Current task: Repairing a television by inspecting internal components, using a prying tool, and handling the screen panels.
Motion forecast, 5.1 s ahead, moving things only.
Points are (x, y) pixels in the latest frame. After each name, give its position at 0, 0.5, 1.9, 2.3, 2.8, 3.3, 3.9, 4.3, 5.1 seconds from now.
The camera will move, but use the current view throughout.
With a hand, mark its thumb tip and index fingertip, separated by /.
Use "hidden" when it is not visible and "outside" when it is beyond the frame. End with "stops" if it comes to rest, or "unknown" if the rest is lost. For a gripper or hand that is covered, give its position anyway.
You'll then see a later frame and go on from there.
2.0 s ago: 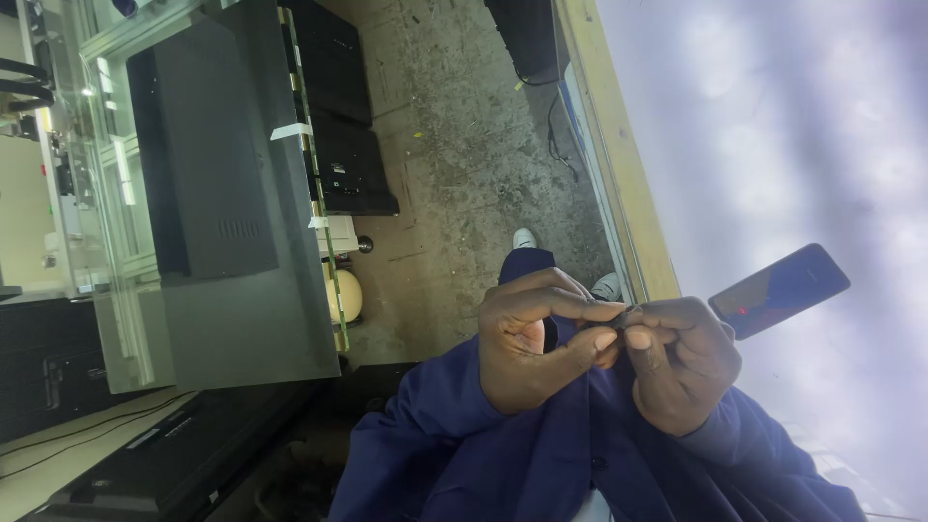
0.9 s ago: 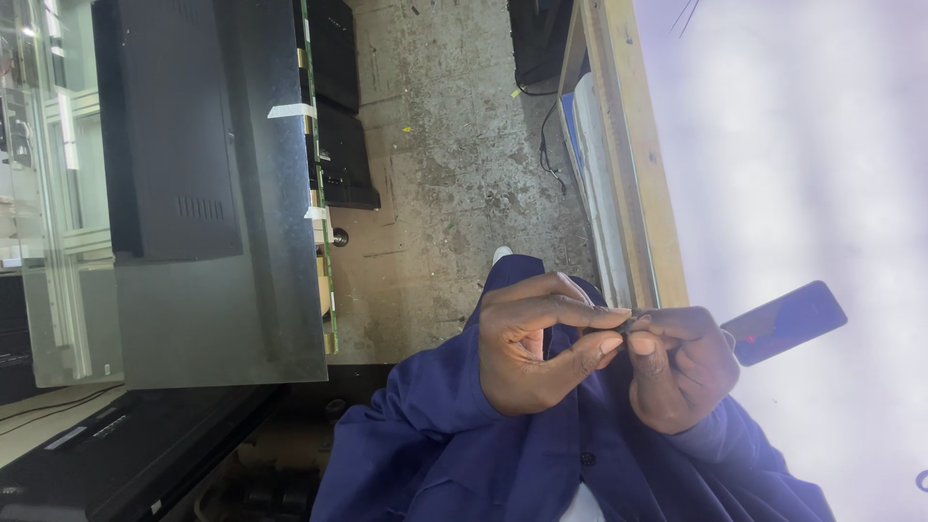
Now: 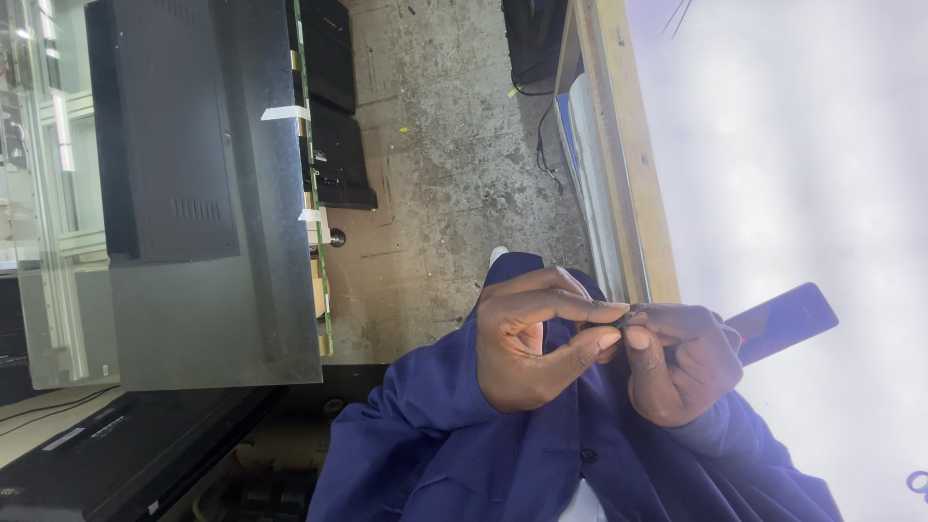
small black plastic component: (624, 320) (624, 320) (685, 344) (692, 347) (695, 357) (654, 347) stops
thin metal prying blade: hidden hidden (759, 339) (813, 349) (701, 360) (667, 343) stops
left hand: (610, 327)/(614, 311) (613, 323)/(615, 303) (682, 350)/(684, 335) (689, 352)/(691, 337) (690, 361)/(699, 342) (657, 351)/(667, 330) (659, 344)/(666, 325) stops
right hand: (638, 329)/(633, 322) (637, 326)/(631, 322) (763, 345)/(747, 348) (817, 352)/(799, 353) (706, 375)/(705, 364) (675, 355)/(672, 344) (666, 350)/(667, 345) stops

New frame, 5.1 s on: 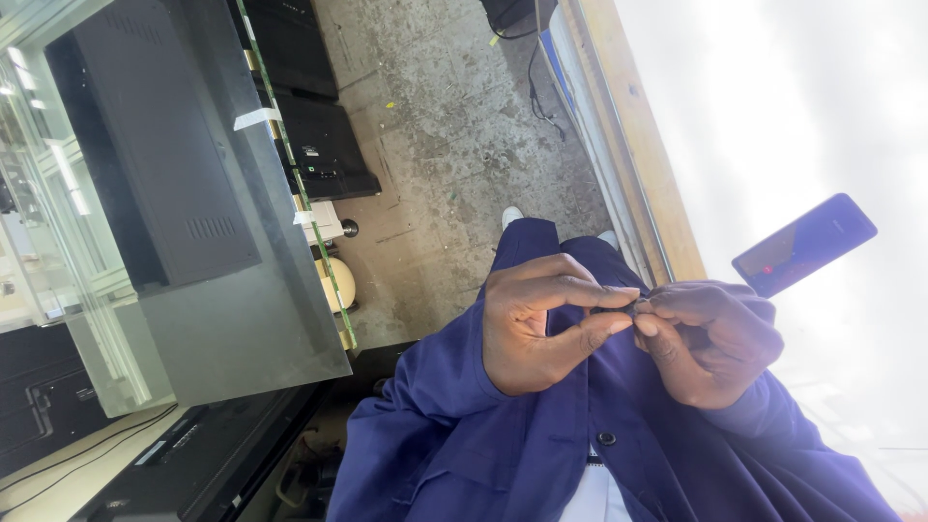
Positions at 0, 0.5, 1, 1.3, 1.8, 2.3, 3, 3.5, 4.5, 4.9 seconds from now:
thin metal prying blade: (642, 302) (642, 302) (642, 300) (641, 299) (639, 303) (637, 305) (634, 315) (647, 300) (619, 312) (618, 303)
right hand: (642, 314)/(650, 309) (642, 313)/(650, 309) (641, 312)/(649, 307) (642, 310)/(647, 305) (639, 313)/(648, 309) (636, 316)/(644, 310) (626, 322)/(636, 319) (656, 315)/(659, 304) (637, 315)/(645, 309) (639, 291)/(643, 302)

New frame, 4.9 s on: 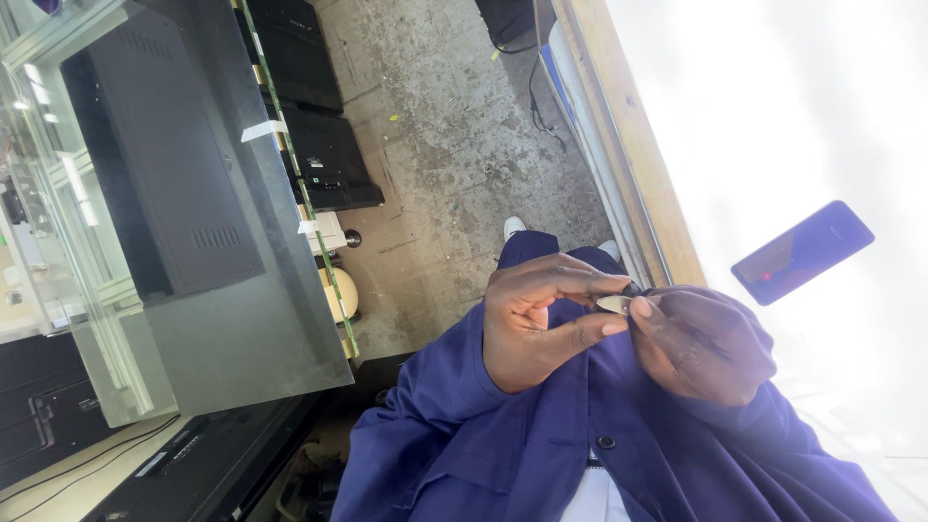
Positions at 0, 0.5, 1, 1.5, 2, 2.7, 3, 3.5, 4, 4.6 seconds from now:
right hand: (637, 293)/(641, 303) (607, 342)/(634, 284) (638, 303)/(629, 323) (636, 300)/(629, 324) (640, 299)/(630, 321) (638, 306)/(632, 330) stops

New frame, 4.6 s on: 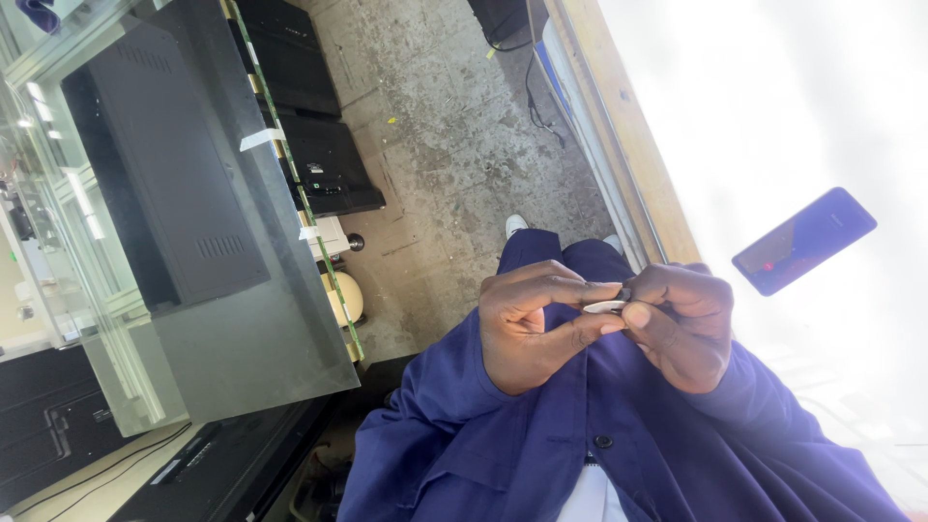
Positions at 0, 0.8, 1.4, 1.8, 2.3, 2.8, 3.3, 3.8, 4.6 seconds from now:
thin metal prying blade: (606, 306) (612, 303) (617, 312) (610, 314) (612, 311) (619, 313) (611, 313) (651, 293) (614, 315)
right hand: (630, 308)/(625, 327) (639, 303)/(632, 326) (640, 315)/(631, 334) (636, 317)/(631, 336) (639, 314)/(628, 329) (644, 311)/(634, 332) (638, 314)/(635, 334) (670, 294)/(653, 313) (636, 313)/(633, 336)

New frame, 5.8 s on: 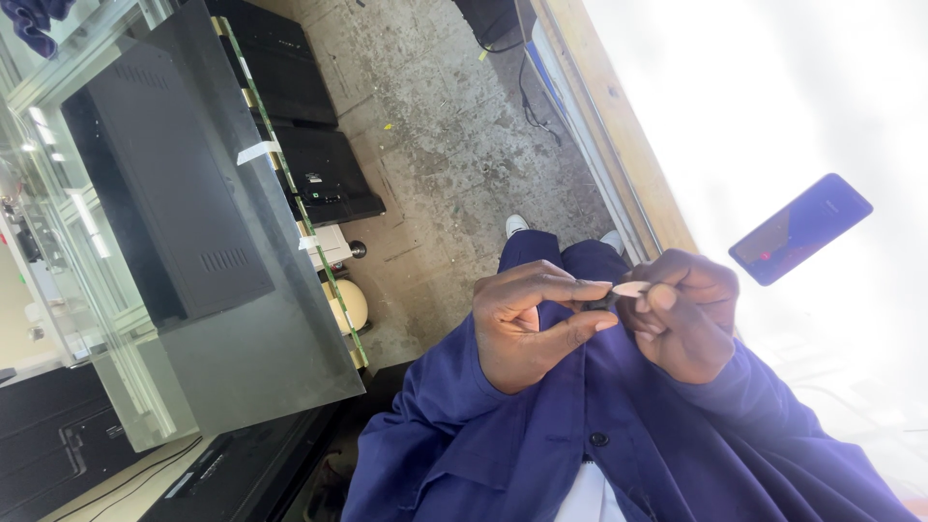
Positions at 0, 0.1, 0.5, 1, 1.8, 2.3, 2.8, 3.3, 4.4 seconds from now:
thin metal prying blade: (632, 289) (646, 280) (648, 280) (624, 288) (614, 294) stops
left hand: (614, 311)/(599, 290) (612, 311)/(599, 287) (620, 318)/(604, 285) (621, 324)/(598, 285) (621, 327)/(601, 285) (626, 323)/(601, 290) (621, 319)/(599, 290) (623, 327)/(599, 289) (622, 329)/(595, 291)
right hand: (656, 289)/(640, 308) (668, 283)/(649, 302) (668, 285)/(641, 290) (650, 304)/(640, 279) (634, 303)/(635, 290) (633, 297)/(626, 288) (633, 300)/(628, 293) (636, 307)/(635, 296) (634, 304)/(636, 298)

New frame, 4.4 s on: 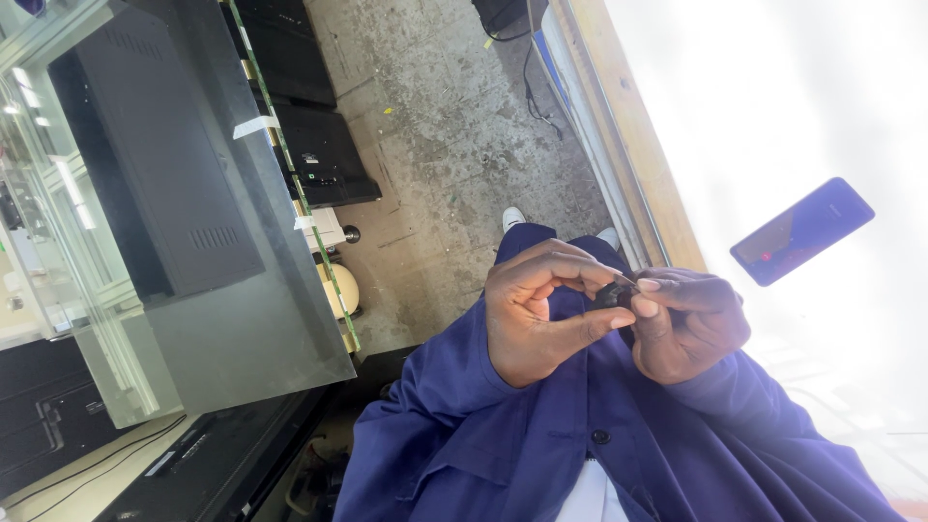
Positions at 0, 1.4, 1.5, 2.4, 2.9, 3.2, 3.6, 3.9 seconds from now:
left hand: (637, 315)/(610, 276) (638, 312)/(613, 277) (638, 311)/(613, 278) (641, 301)/(616, 266) (641, 299)/(617, 265) (645, 303)/(622, 266) stops

